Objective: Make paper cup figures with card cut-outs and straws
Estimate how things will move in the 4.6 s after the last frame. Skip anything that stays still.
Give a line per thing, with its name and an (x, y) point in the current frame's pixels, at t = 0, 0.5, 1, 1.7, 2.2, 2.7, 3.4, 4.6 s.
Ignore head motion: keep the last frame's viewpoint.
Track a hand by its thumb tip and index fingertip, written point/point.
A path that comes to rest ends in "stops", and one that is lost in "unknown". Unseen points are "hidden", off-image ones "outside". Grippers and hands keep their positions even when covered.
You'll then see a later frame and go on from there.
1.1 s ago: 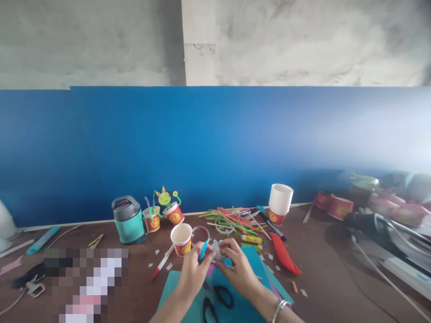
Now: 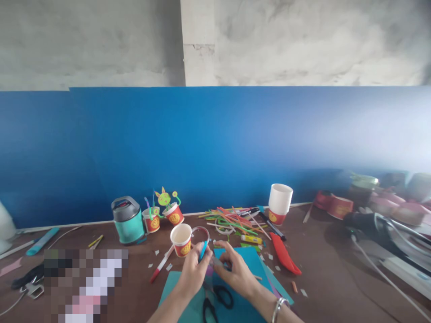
small roll of clear tape: (224, 260) (220, 256) (214, 247) (218, 254) (223, 258) (227, 261) (213, 246) (222, 246)
left hand: (212, 249)/(212, 256) (212, 247)/(210, 244) (213, 247)/(214, 255) (209, 243)/(207, 248) (212, 246)/(211, 250) (214, 249)/(212, 249) (212, 248)/(212, 255) (209, 246)/(207, 252)
right hand: (214, 263)/(213, 252) (220, 250)/(222, 256) (218, 242)/(218, 247) (214, 244)/(214, 251) (216, 249)/(217, 257) (216, 254)/(218, 258) (220, 248)/(218, 253) (219, 250)/(216, 246)

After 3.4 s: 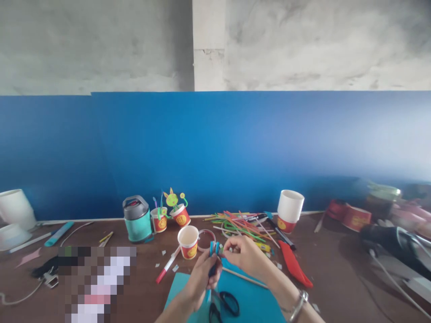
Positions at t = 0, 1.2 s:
small rolled blue paper tube: (213, 249) (204, 251)
small roll of clear tape: (220, 250) (229, 251)

